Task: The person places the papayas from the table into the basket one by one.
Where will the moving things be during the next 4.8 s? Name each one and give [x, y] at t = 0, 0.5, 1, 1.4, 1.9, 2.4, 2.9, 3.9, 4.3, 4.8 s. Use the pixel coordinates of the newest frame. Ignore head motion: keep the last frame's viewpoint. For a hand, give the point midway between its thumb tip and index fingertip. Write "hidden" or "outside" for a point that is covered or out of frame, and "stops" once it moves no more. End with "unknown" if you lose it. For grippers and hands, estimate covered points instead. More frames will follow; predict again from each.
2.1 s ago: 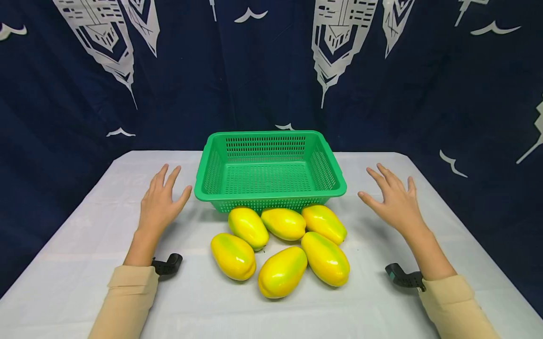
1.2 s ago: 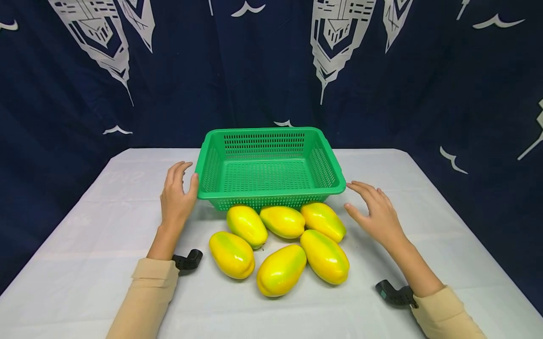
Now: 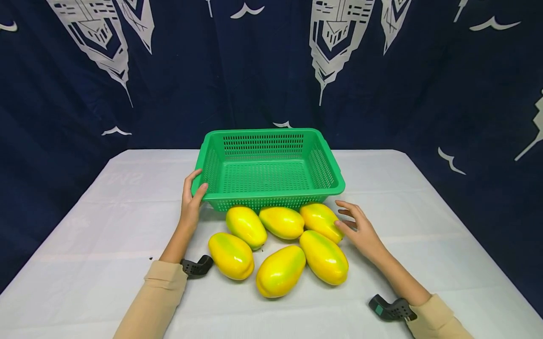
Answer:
yellow-green papaya: [322, 222] [322, 221] [323, 220] [326, 218] [326, 217] [326, 218] [325, 214] [326, 177] [324, 169] [316, 171]
right hand: [342, 211] [337, 215] [333, 218] [339, 214] [341, 214] [340, 215] [340, 211] [340, 176] [337, 166] [327, 170]

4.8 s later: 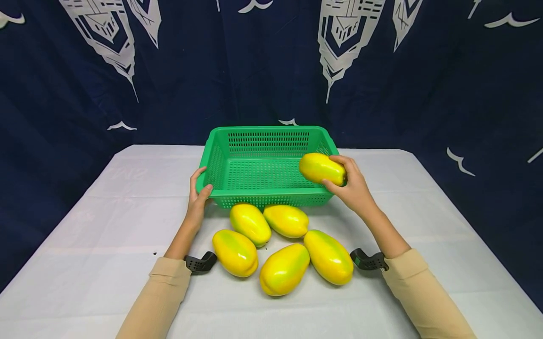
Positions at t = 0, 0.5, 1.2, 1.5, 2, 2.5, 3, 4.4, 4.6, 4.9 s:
yellow-green papaya: [322, 169] [319, 178] stops
right hand: [333, 169] [326, 174] [325, 178] [328, 176] [336, 187] [340, 204] [340, 225] [324, 259] stops

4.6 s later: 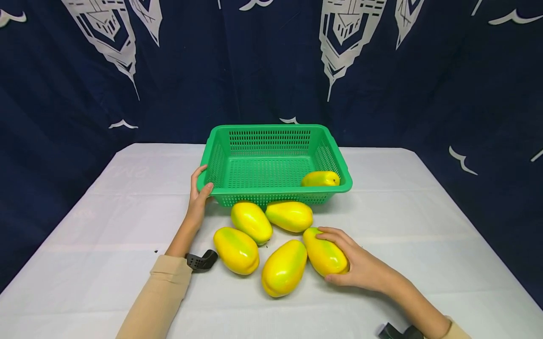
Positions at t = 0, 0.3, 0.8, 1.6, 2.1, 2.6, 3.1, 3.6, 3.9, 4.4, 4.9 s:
yellow-green papaya: [326, 253] [327, 254] [334, 248] [361, 201] [352, 184] [342, 169] [334, 162] [284, 177] stops
right hand: [325, 257] [326, 257] [338, 250] [368, 201] [359, 178] [348, 165] [337, 165] [334, 170] [334, 170] [334, 173] [331, 182]

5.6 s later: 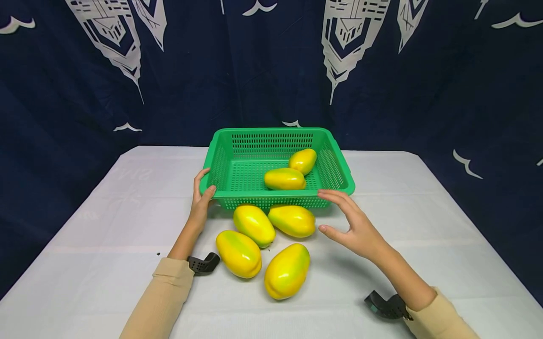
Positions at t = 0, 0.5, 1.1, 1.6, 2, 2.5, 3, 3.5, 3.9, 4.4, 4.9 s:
yellow-green papaya: [287, 271] [287, 271] [286, 273] [286, 273] [285, 276] [285, 278] [290, 270] [295, 258] [303, 241] [315, 217] [333, 195]
right hand: [324, 211] [310, 231] [290, 265] [289, 272] [289, 275] [290, 275] [297, 269] [301, 256] [310, 239] [324, 214] [342, 193]

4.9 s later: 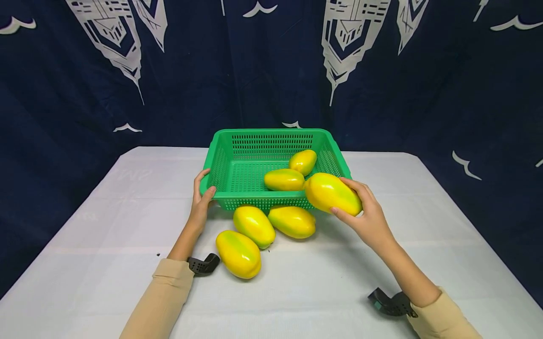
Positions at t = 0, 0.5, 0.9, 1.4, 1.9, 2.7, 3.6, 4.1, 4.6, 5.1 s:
yellow-green papaya: [333, 196] [344, 187] [340, 173] [324, 168] [317, 183] stops
right hand: [342, 193] [354, 184] [350, 169] [332, 165] [329, 173] [330, 182] [306, 216] stops

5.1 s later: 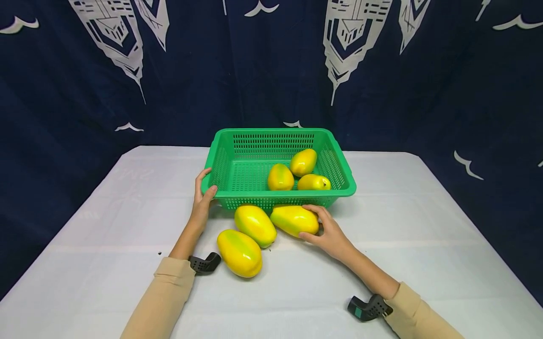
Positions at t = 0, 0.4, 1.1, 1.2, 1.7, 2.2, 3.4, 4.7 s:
yellow-green papaya: [295, 221] [294, 221] [291, 220] [291, 219] [296, 213] [307, 200] [304, 171] [267, 178]
right hand: [307, 220] [307, 220] [307, 220] [307, 220] [313, 215] [326, 204] [318, 172] [318, 176]

